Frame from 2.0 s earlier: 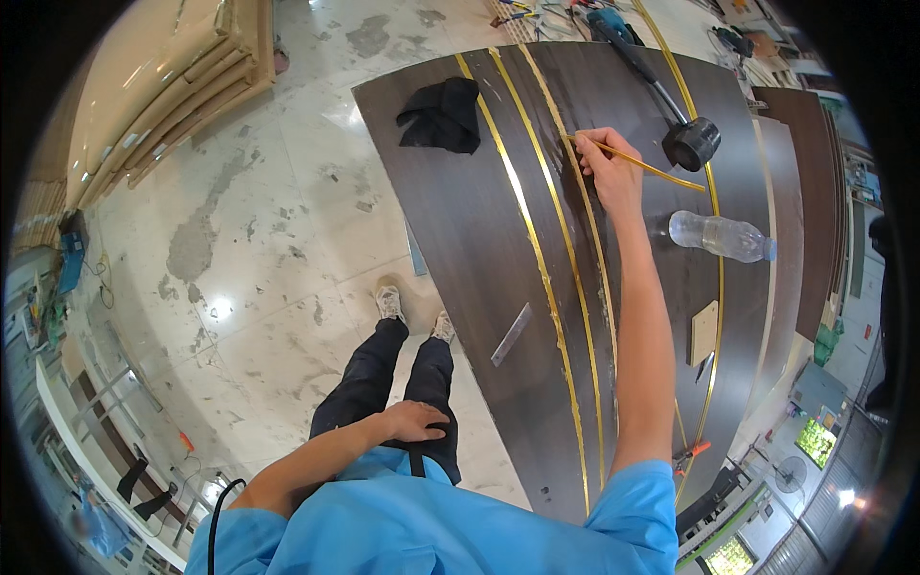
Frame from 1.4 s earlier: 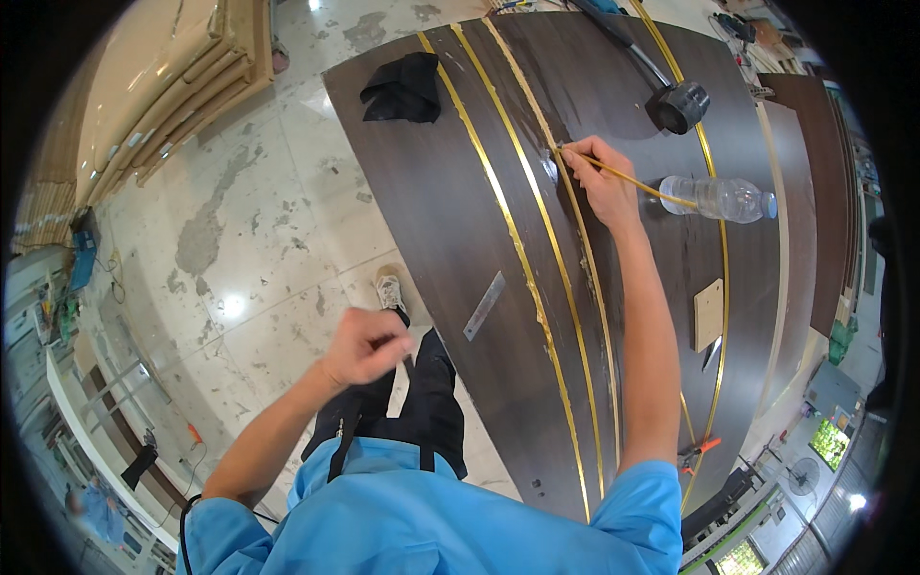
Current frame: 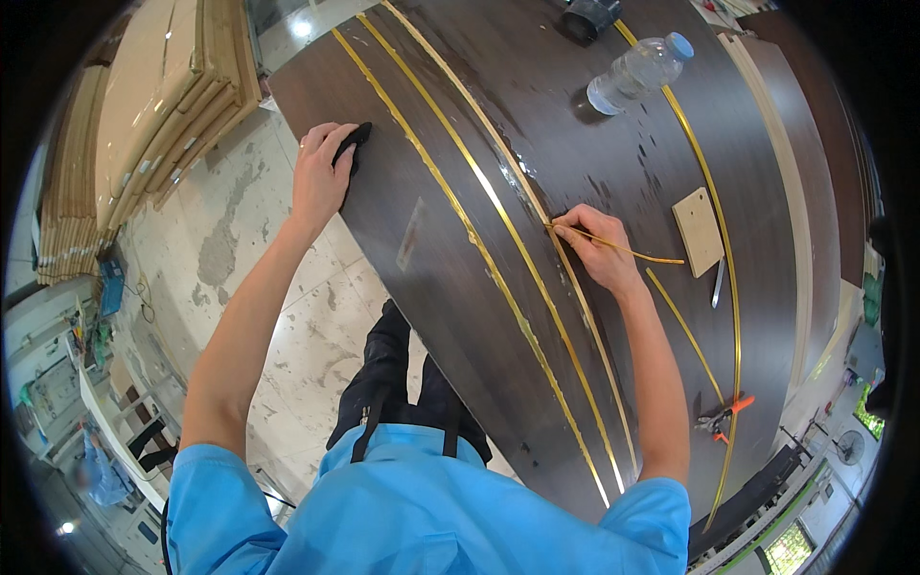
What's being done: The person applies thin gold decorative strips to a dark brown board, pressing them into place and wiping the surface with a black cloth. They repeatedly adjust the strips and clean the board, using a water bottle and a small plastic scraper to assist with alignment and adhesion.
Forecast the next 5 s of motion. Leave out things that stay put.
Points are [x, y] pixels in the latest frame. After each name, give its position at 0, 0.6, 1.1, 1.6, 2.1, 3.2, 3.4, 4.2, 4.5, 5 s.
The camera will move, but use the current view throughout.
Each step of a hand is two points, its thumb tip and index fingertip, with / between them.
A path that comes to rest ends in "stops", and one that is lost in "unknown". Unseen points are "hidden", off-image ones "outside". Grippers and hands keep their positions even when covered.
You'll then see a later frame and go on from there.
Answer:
black cloth: [352, 141] [395, 216] [445, 303] [474, 356] [524, 361] [550, 298] [550, 295] [520, 318] [477, 312] [484, 314]
short gold strip offcut: [615, 247] [627, 303] [649, 312] [633, 260] [644, 283] [631, 276] [635, 279] [637, 363] [637, 294] [636, 289]
left hand: [351, 146]/[353, 126] [397, 215]/[396, 193] [448, 302]/[445, 277] [475, 354]/[472, 331] [523, 356]/[523, 335] [546, 293]/[534, 278] [546, 289]/[539, 279] [515, 296]/[518, 290] [480, 299]/[467, 286] [484, 302]/[468, 288]
right hand: [557, 228]/[563, 227] [579, 280]/[583, 279] [599, 290]/[596, 290] [578, 254]/[579, 254] [591, 281]/[589, 283] [578, 275]/[577, 280] [578, 277]/[575, 283] [595, 330]/[589, 330] [587, 277]/[587, 272] [585, 276]/[584, 271]

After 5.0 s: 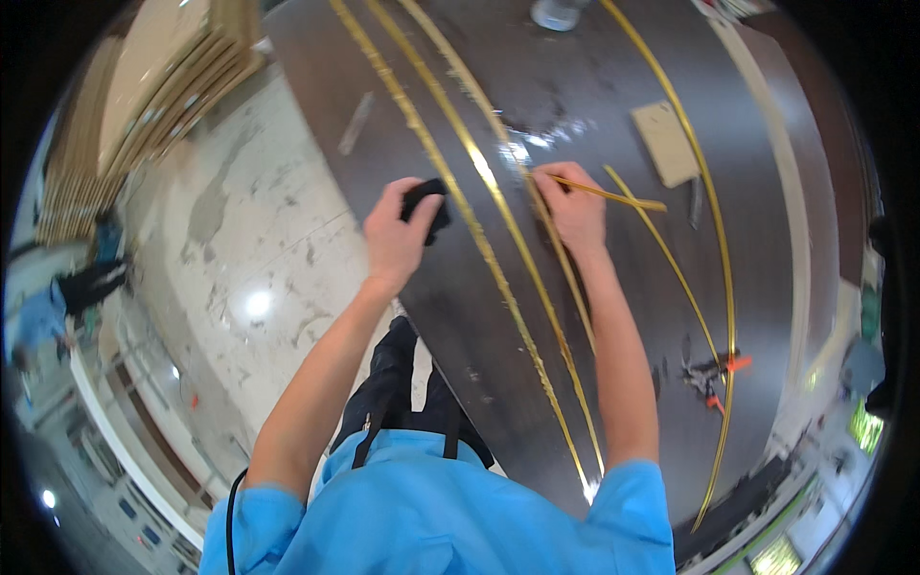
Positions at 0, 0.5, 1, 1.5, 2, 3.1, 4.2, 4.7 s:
black cloth: [427, 206] [411, 215] [411, 215] [411, 215] [411, 215] [411, 215] [411, 215] [428, 220]
short gold strip offcut: [598, 191] [661, 264] [663, 276] [661, 275] [665, 275] [706, 331] [577, 155] [602, 234]
clear water bottle with blue cap: [558, 11] [558, 11] [563, 16] [530, 112] [486, 119] [548, 208] [575, 56] [575, 56]
left hand: [428, 195]/[414, 183] [413, 163]/[398, 137] [596, 2]/outside [491, 123]/[529, 89] [473, 120]/[519, 127] [531, 215]/[574, 215] [487, 106]/[477, 78] [433, 224]/[428, 201]
right hand: [538, 174]/[539, 174] [626, 222]/[621, 224] [638, 228]/[634, 230] [637, 224]/[632, 227] [642, 226]/[636, 229] [699, 287]/[692, 282] [522, 151]/[523, 150] [550, 209]/[552, 207]

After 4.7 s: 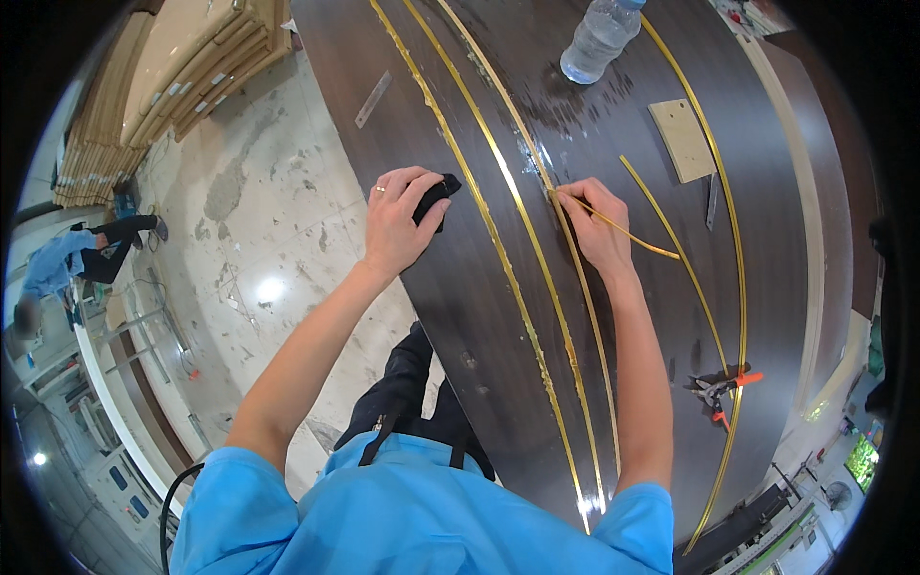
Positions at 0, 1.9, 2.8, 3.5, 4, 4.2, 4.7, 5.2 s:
black cloth: [437, 197] [438, 185] [364, 228] [553, 416] [565, 397] [509, 355] [482, 331] [491, 321]
short gold strip offcut: [614, 226] [643, 284] [649, 371] [657, 430] [628, 446] [650, 404] [633, 246] [642, 309]
left hand: [443, 204]/[438, 180] [446, 190]/[441, 169] [366, 234]/[365, 216] [554, 403]/[563, 384] [571, 380]/[576, 372] [518, 342]/[518, 319] [484, 343]/[493, 311] [493, 322]/[484, 304]
right hand: [562, 196]/[564, 195] [591, 258]/[593, 256] [610, 353]/[612, 349] [626, 409]/[621, 403] [603, 412]/[601, 411] [614, 368]/[608, 367] [584, 233]/[584, 230] [598, 288]/[598, 284]

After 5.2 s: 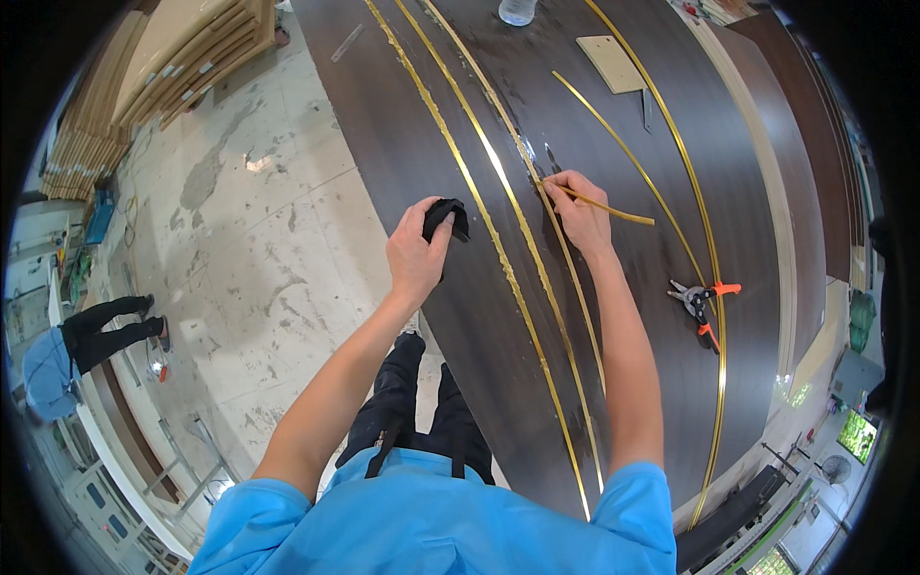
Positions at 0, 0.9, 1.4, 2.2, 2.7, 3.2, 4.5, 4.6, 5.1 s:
black cloth: [446, 218] [437, 208] [435, 208] [501, 390] [528, 425] [582, 432] [529, 389] [528, 387] [525, 381]
short gold strip offcut: [597, 204] [625, 314] [636, 348] [637, 385] [639, 411] [636, 454] [628, 393] [630, 398] [638, 421]
left hand: [447, 217]/[438, 202] [441, 205]/[427, 191] [440, 202]/[426, 188] [505, 390]/[503, 373] [532, 426]/[533, 411] [578, 437]/[587, 418] [531, 389]/[523, 377] [531, 387]/[521, 373] [530, 382]/[518, 369]
right hand: [549, 186]/[550, 186] [585, 291]/[586, 289] [596, 325]/[598, 322] [604, 372]/[605, 370] [610, 398]/[611, 396] [604, 432]/[599, 429] [604, 371]/[607, 368] [606, 377]/[608, 375] [613, 404]/[614, 401]

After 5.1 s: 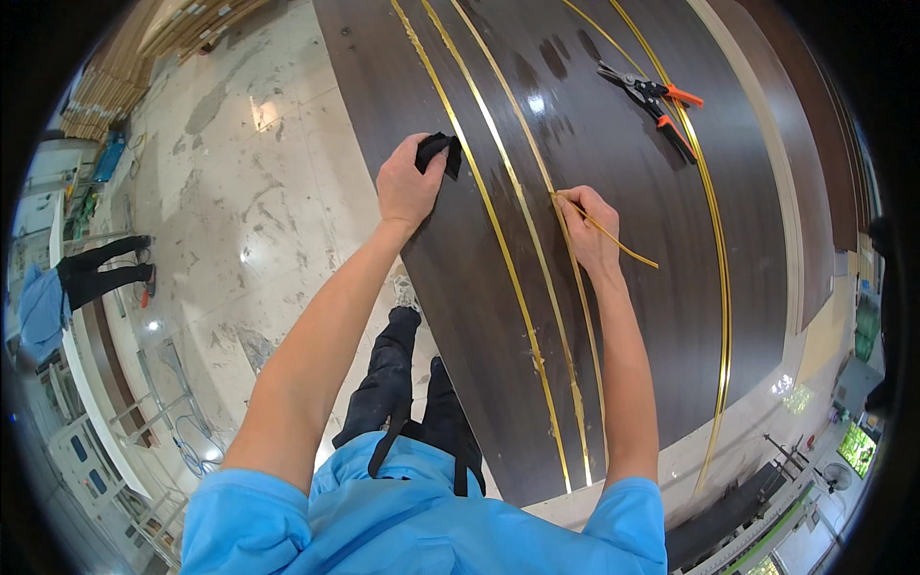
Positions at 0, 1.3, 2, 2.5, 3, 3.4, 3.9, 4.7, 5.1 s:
black cloth: [438, 152] [432, 145] [474, 221] [513, 310] [484, 265] [480, 258] [478, 249] [473, 244] [470, 241]
short gold strip offcut: [604, 231] [626, 333] [643, 365] [577, 380] [634, 309] [623, 320] [631, 370] [634, 421] [632, 436]
left hand: [444, 150]/[430, 137] [440, 140]/[424, 130] [481, 225]/[480, 207] [518, 314]/[522, 297] [483, 269]/[477, 248] [482, 260]/[471, 240] [482, 251]/[471, 234] [481, 241]/[466, 224] [480, 238]/[463, 221]
right hand: [561, 199]/[564, 199] [590, 298]/[591, 297] [609, 331]/[602, 333] [539, 325]/[531, 332] [593, 278]/[593, 278] [588, 291]/[589, 288] [598, 339]/[601, 337] [605, 395]/[607, 392] [606, 412]/[609, 410]

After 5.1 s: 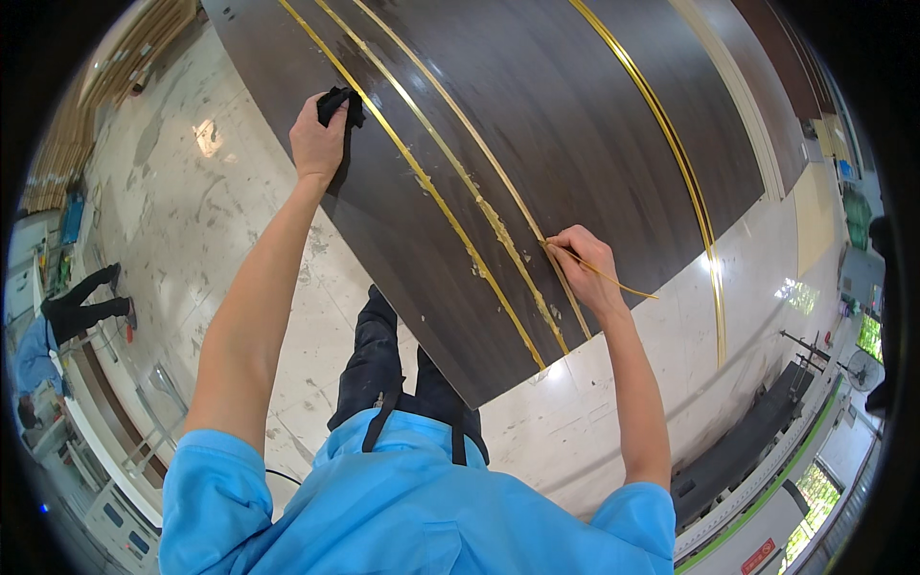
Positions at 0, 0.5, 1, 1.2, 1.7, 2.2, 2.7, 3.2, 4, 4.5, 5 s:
black cloth: [339, 108] [336, 105] [333, 105] [330, 102] [327, 102] [330, 103] [522, 292] [415, 251] [372, 193] stops
short gold strip offcut: [598, 273] [612, 308] [619, 338] [621, 349] [628, 364] [639, 315] [611, 358] [557, 386] [578, 237] [599, 266] [629, 342]
left hand: [345, 100]/[330, 95] [343, 98]/[327, 94] [339, 99]/[326, 97] [337, 98]/[324, 94] [337, 96]/[324, 93] [337, 96]/[327, 94] [521, 295]/[530, 280] [426, 248]/[427, 246] [375, 189]/[360, 182] stops
right hand: [553, 249]/[555, 246] [568, 282]/[571, 281] [581, 309]/[583, 309] [585, 321]/[587, 322] [593, 338]/[594, 338] [593, 329]/[600, 333] [554, 303]/[554, 301] [522, 341]/[517, 342] [531, 217]/[532, 212] [554, 251]/[553, 248] [591, 325]/[590, 323]

